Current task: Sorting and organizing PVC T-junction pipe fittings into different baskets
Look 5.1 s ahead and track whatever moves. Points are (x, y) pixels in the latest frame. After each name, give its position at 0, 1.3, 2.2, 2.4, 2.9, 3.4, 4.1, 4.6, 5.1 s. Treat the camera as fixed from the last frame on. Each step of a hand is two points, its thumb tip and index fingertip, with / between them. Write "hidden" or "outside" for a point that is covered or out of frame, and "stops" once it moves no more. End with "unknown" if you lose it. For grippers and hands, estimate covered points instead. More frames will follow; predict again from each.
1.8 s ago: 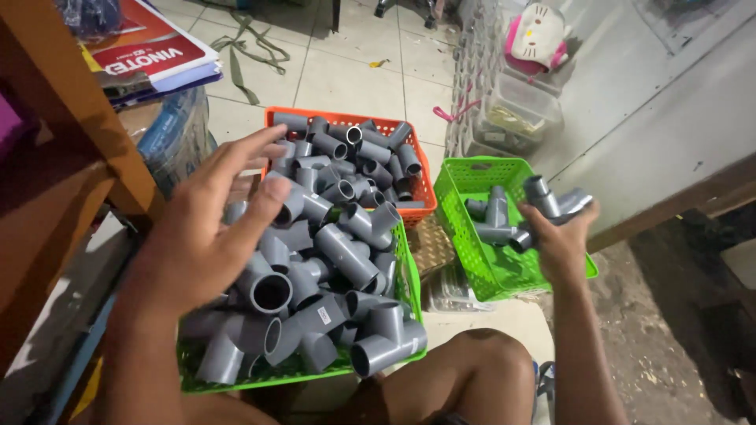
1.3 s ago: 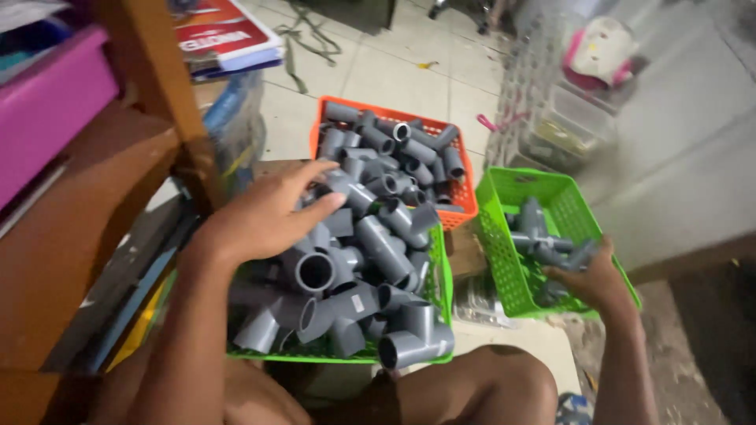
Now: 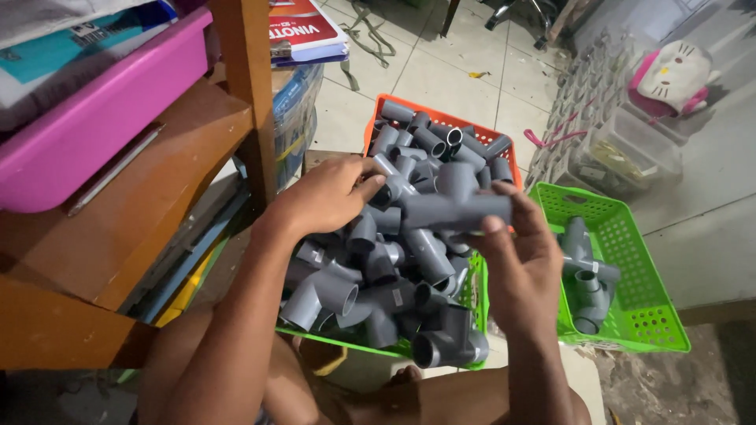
gray PVC tee fitting: (455, 207) (405, 134) (418, 172) (413, 174) (416, 166) (434, 191) (435, 178) (436, 176) (433, 172)
short gray PVC pipe piece: hidden (451, 183) (486, 151) (481, 156) (462, 137) (425, 136) (412, 128) stops
short gray PVC pipe piece: hidden hidden hidden hidden (520, 165) (520, 165) (504, 173) (505, 172) (505, 153)
left hand: (382, 181)/(383, 183) (409, 136)/(381, 125) (424, 149)/(411, 132) (418, 153)/(404, 139) (419, 145)/(402, 130) (442, 174)/(433, 106) (428, 159)/(408, 116) stops
right hand: (493, 222)/(499, 187) (429, 183)/(442, 169) (507, 155)/(508, 135) (501, 160)/(500, 138) (426, 207)/(483, 127) (466, 180)/(456, 145) (502, 194)/(514, 171) (509, 192)/(513, 171) (519, 166)/(514, 142)

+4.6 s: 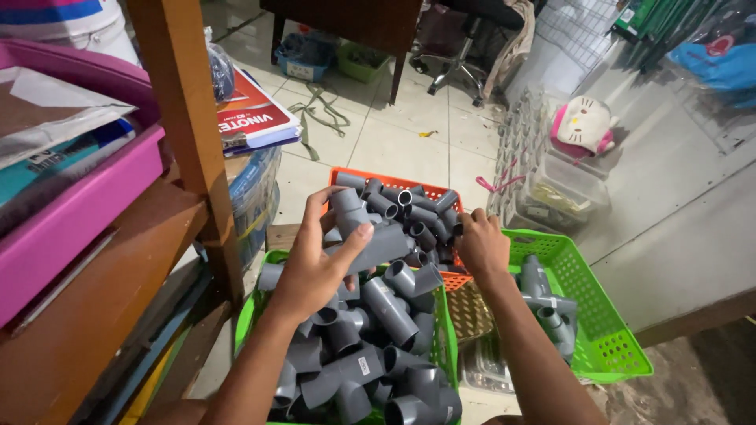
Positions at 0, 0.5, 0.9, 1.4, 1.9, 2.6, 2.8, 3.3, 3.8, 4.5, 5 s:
gray PVC tee fitting: (372, 242) (370, 238) (360, 235) (344, 222) (341, 213) (356, 197) (365, 201) (408, 222) (478, 257) (566, 279) (557, 295)
short gray PVC pipe piece: (345, 202) (345, 197) (335, 195) (314, 191) (303, 198) (308, 214) (325, 227) (413, 258) (486, 294) hidden hidden
short gray PVC pipe piece: (452, 222) (438, 211) (406, 219) (383, 189) (370, 164) (343, 139) (338, 145) (395, 161) (489, 205) (559, 255) hidden
short gray PVC pipe piece: hidden hidden hidden (399, 244) (410, 219) (401, 269) (413, 258) (438, 261) hidden hidden hidden
left hand: (363, 227)/(343, 191) (362, 223)/(341, 188) (356, 216)/(332, 188) (328, 198)/(313, 189) (331, 197)/(307, 195) (320, 221)/(314, 220) (341, 235)/(325, 225) (404, 282)/(413, 273) (450, 308)/(467, 281) (334, 213)/(332, 189) (335, 235)/(339, 216)
right hand: (459, 240)/(459, 220) (449, 222)/(445, 200) (441, 223)/(416, 193) (409, 256)/(388, 240) (411, 235)/(427, 208) (387, 293)/(426, 279) (412, 282)/(437, 270) (466, 248)/(429, 231) (501, 282)/(463, 259) (585, 293)/(591, 294) (513, 289)/(523, 276)

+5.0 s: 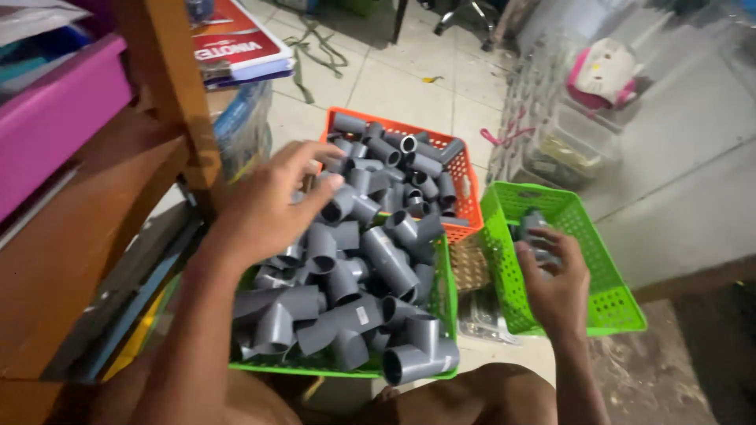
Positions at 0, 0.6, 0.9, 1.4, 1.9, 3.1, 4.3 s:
gray PVC tee fitting: (563, 252) (548, 278) stops
gray PVC tee fitting with white label: (348, 203) (348, 203) (345, 199) (331, 174) (348, 147) (305, 151) (350, 177)
short gray PVC pipe piece: hidden hidden hidden hidden hidden (364, 187) (388, 155)
left hand: (337, 180)/(341, 159) (330, 193)/(342, 178) (337, 199)/(336, 165) (333, 174)/(320, 140) (346, 163)/(320, 105) (319, 141)/(304, 144) (363, 189)/(370, 152)
right hand: (520, 245)/(532, 232) (388, 294)/(400, 248) (393, 290)/(398, 251) (392, 291)/(401, 253) (371, 192)/(374, 154) (359, 181)/(370, 174) (406, 129)/(387, 94)

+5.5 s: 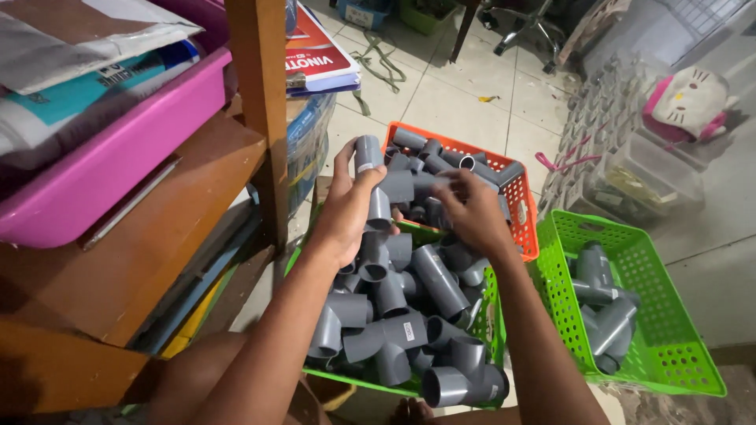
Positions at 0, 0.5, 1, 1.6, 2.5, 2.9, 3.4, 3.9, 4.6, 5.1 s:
gray PVC tee fitting with white label: (382, 189) (390, 194) (383, 186) (391, 190) (400, 170) (408, 175) (432, 201) (443, 217) (536, 220) (656, 266)
short gray PVC pipe piece: (367, 151) (376, 157) (359, 147) (358, 174) hidden hidden hidden hidden hidden hidden
short gray PVC pipe piece: (432, 185) (432, 188) (422, 167) (429, 142) (370, 131) (383, 134) (412, 149) (425, 159) (504, 186) (623, 244)
short gray PVC pipe piece: hidden hidden hidden hidden (488, 210) (492, 203) (494, 194) (486, 215) (599, 231) (671, 242)
left hand: (382, 167)/(358, 141) (395, 178)/(363, 150) (394, 165)/(352, 140) (386, 161)/(371, 121) (380, 156)/(360, 127) (394, 162)/(371, 126) (412, 186)/(401, 137) (424, 203)/(419, 143) (498, 269)/(492, 169) (325, 297)/(325, 235)
right hand: (434, 189)/(439, 176) (447, 184)/(437, 174) (416, 184)/(430, 141) (420, 222)/(432, 115) (475, 217)/(478, 196) (495, 183)/(503, 180) (509, 196)/(509, 175) (495, 223)/(505, 193) (467, 217)/(489, 190) (613, 267)/(645, 247)

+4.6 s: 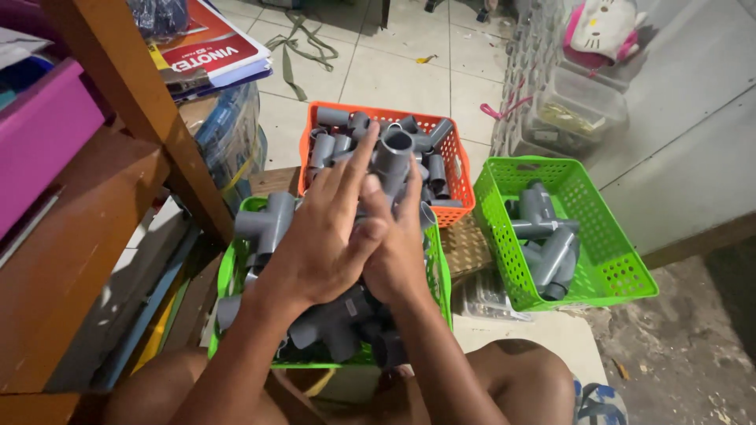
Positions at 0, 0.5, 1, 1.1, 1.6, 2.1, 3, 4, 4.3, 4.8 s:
gray PVC tee fitting with white label: (390, 171) (568, 191) (551, 210) (546, 209) (534, 211) (532, 199) (536, 194) (527, 184) stops
gray PVC tee fitting: (402, 222) (402, 222) (402, 222) (402, 222) (402, 222) (402, 222) (404, 217) (411, 148) (411, 149) (380, 140)
short gray PVC pipe piece: (397, 143) (547, 176) hidden hidden hidden hidden hidden hidden hidden hidden
short gray PVC pipe piece: (517, 169) (588, 164) (577, 188) (569, 190) hidden hidden hidden hidden hidden hidden
left hand: (379, 227)/(376, 128) (241, 290)/(233, 229) (52, 409)/(107, 365) outside/(102, 347) (328, 204)/(332, 185) (408, 194)/(393, 180) (386, 227)/(388, 194) (408, 110)/(407, 130) (413, 106)/(410, 124) (360, 80)/(378, 113)
right hand: (372, 182)/(401, 150) (541, 200)/(567, 174) (545, 223)/(564, 198) (544, 226)/(557, 200) (538, 224)/(542, 204) (534, 213)/(545, 200) (525, 210)/(543, 189) (440, 199)/(444, 188) (429, 201)/(437, 186) (424, 184)/(439, 163)

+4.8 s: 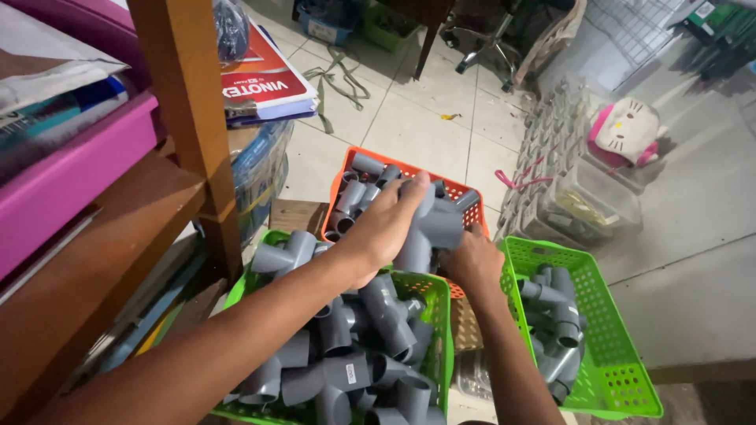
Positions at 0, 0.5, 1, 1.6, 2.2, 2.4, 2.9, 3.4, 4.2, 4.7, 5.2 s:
gray PVC tee fitting: (425, 228) (406, 242) (407, 238) (402, 236) (407, 226) (411, 228) (411, 227) (411, 238) (411, 248) (411, 253) (412, 235)
short gray PVC pipe piece: hidden (452, 243) (452, 242) (446, 227) (448, 241) (442, 242) (438, 241) (406, 210) (403, 206) (404, 212) (398, 201)
short gray PVC pipe piece: hidden hidden hidden hidden hidden hidden hidden (437, 259) (460, 234) (459, 238) (441, 207)
left hand: (418, 169)/(423, 196) (412, 218)/(388, 214) (418, 207)/(405, 211) (411, 207)/(399, 214) (406, 200)/(398, 202) (440, 221)/(416, 202) (446, 247)/(390, 195) (406, 191)/(430, 210) (406, 180)/(424, 233) (407, 191)/(426, 238) (399, 185)/(416, 206)
right hand: (440, 253)/(458, 235) (443, 250)/(450, 239) (446, 250)/(454, 238) (456, 232)/(463, 214) (469, 243)/(462, 231) (462, 243)/(458, 214) (481, 233)/(456, 209) (410, 264)/(418, 247) (483, 229)/(462, 218) (480, 233)/(467, 213) (418, 255)/(467, 210)

